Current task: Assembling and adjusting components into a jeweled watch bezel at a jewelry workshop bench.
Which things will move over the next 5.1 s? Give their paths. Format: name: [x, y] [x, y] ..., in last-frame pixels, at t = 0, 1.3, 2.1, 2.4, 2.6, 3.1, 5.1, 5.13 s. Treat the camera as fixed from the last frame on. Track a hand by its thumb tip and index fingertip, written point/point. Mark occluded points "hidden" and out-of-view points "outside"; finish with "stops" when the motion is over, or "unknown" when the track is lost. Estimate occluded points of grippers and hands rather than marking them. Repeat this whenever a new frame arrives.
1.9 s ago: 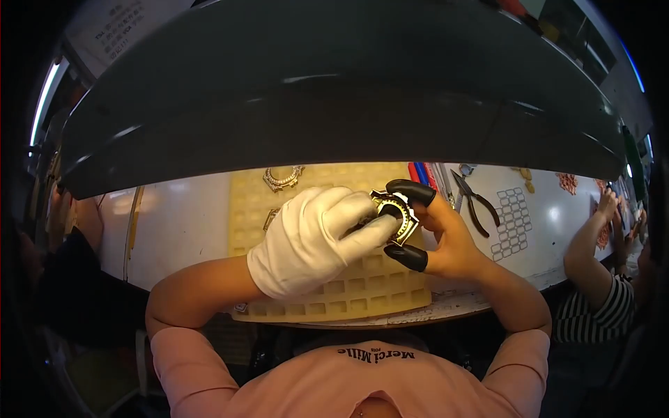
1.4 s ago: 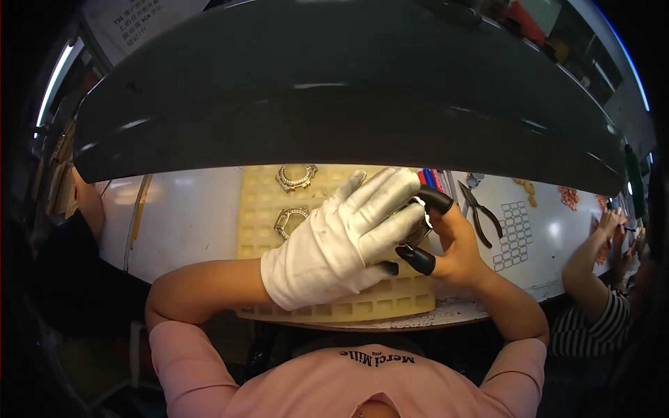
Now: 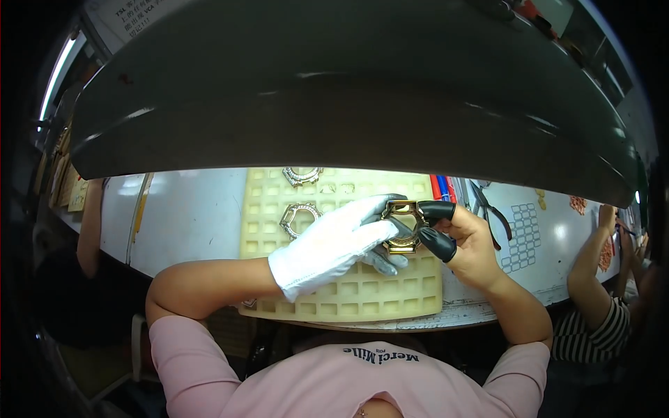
left hand: [398, 222]/[404, 210] [407, 251]/[407, 199] [401, 251]/[397, 190] [404, 250]/[397, 191] [406, 248]/[402, 190] [396, 208]/[401, 203] [405, 232]/[408, 211] [403, 231]/[406, 212]
right hand: [420, 240]/[414, 215] [425, 226]/[416, 214] [429, 237]/[418, 202] [427, 230]/[418, 198] [429, 225]/[417, 200] [423, 232]/[413, 200] [414, 246]/[425, 197] [414, 247]/[424, 197]

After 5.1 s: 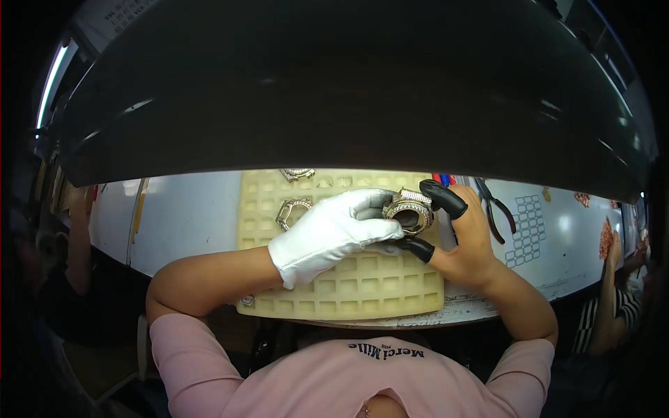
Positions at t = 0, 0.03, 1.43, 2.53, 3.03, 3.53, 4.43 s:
left hand: [404, 225]/[407, 203] [401, 224]/[405, 204] [401, 245]/[407, 185] [397, 245]/[405, 186] [395, 246]/[405, 186] [397, 246]/[405, 190] [405, 242]/[407, 194]
right hand: [414, 240]/[424, 188] [414, 241]/[424, 188] [445, 209]/[428, 187] [440, 210]/[424, 185] [439, 210]/[423, 186] [437, 211]/[422, 188] [435, 215]/[420, 191]

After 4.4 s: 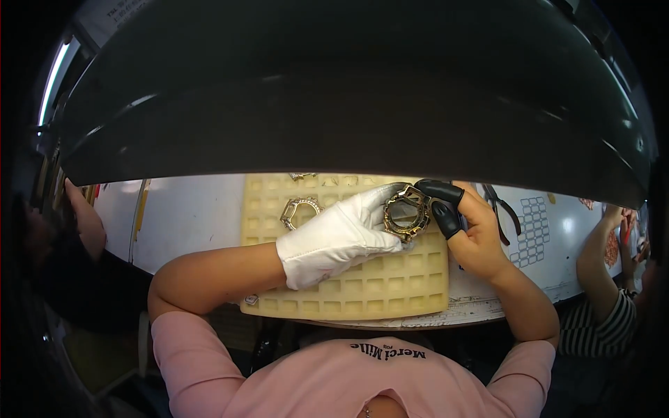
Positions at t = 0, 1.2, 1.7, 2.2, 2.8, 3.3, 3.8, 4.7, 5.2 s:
jeweled gold watch bezel: [406, 213] [406, 216] [405, 218] [404, 217] [401, 214] [401, 215] [417, 222] [415, 217] [413, 212]
left hand: [412, 243]/[414, 195] [406, 257]/[416, 195] [413, 254]/[417, 197] [407, 251]/[412, 197] [402, 246]/[410, 195] [411, 253]/[415, 191] [413, 248]/[422, 207] [412, 239]/[414, 206] [410, 224]/[413, 197]
right hand: [442, 216]/[427, 191] [448, 214]/[433, 189] [429, 239]/[437, 185] [411, 251]/[428, 177] [408, 245]/[422, 187] [413, 244]/[411, 221] [434, 226]/[427, 217] [438, 214]/[425, 189] [437, 211]/[425, 182]

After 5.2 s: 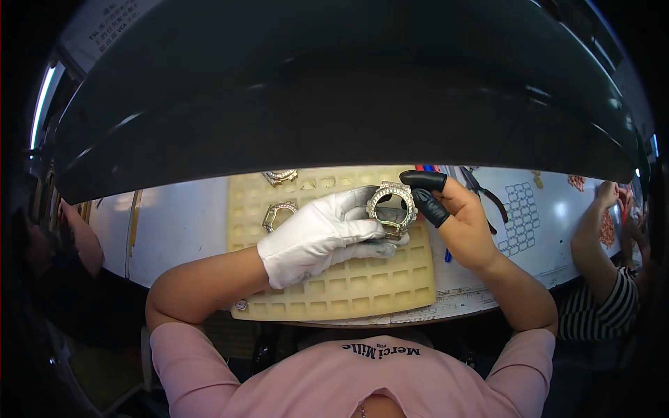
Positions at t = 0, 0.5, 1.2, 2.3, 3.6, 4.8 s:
left hand: [387, 219]/[392, 194] [382, 214]/[392, 193] [392, 231]/[392, 192] [392, 233]/[395, 194] [392, 232]/[387, 185] [383, 214]/[387, 208]
right hand: [417, 205]/[403, 178] [419, 202]/[405, 176] [413, 207]/[406, 174] [417, 198]/[404, 183] [415, 221]/[407, 177] [404, 227]/[407, 211]

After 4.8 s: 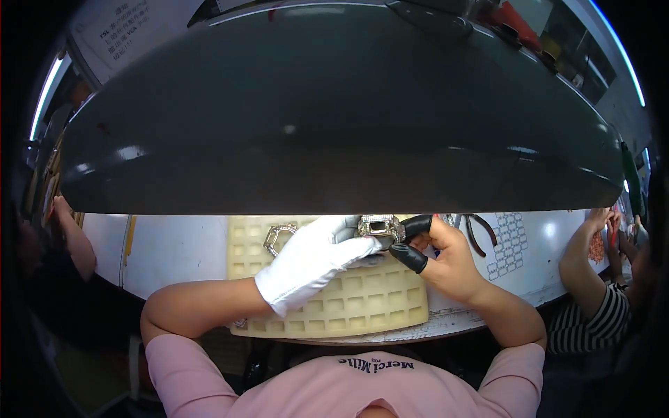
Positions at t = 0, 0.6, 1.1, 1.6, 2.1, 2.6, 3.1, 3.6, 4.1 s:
jeweled gold watch bezel: [380, 229] [369, 235] [362, 235] [375, 235] [380, 237] [382, 240] [376, 243] [378, 241] [374, 252]
left hand: [375, 240]/[380, 234] [364, 238]/[368, 223] [357, 239]/[363, 222] [372, 238]/[376, 225] [377, 243]/[383, 229] [388, 249]/[390, 239] [384, 259]/[383, 248] [387, 262]/[387, 248] [387, 251]/[386, 252]
right hand: [395, 253]/[398, 237] [537, 156]/[547, 151] [576, 179]/[582, 184] [567, 164]/[566, 163] [452, 194]/[447, 192] [401, 260]/[401, 246] [394, 265]/[394, 248] [395, 262]/[392, 248] [400, 270]/[388, 247]

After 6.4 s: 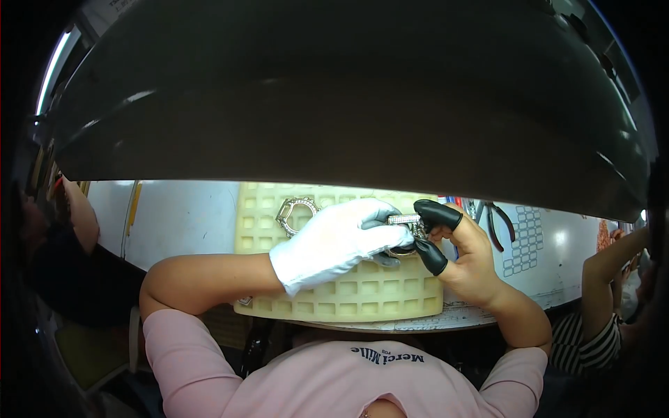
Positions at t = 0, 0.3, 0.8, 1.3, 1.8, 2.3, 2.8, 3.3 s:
left hand: [406, 230]/[400, 233] [404, 237]/[405, 221] [405, 247]/[404, 224] [402, 249]/[403, 225] [398, 238]/[407, 214] [396, 245]/[404, 216] [401, 244]/[407, 217] [397, 230]/[406, 206]
right hand: [420, 252]/[416, 211] [419, 249]/[415, 207] [422, 247]/[416, 204] [422, 248]/[420, 212] [421, 244]/[419, 210] [421, 246]/[427, 220] [420, 247]/[425, 222] [429, 241]/[430, 219]

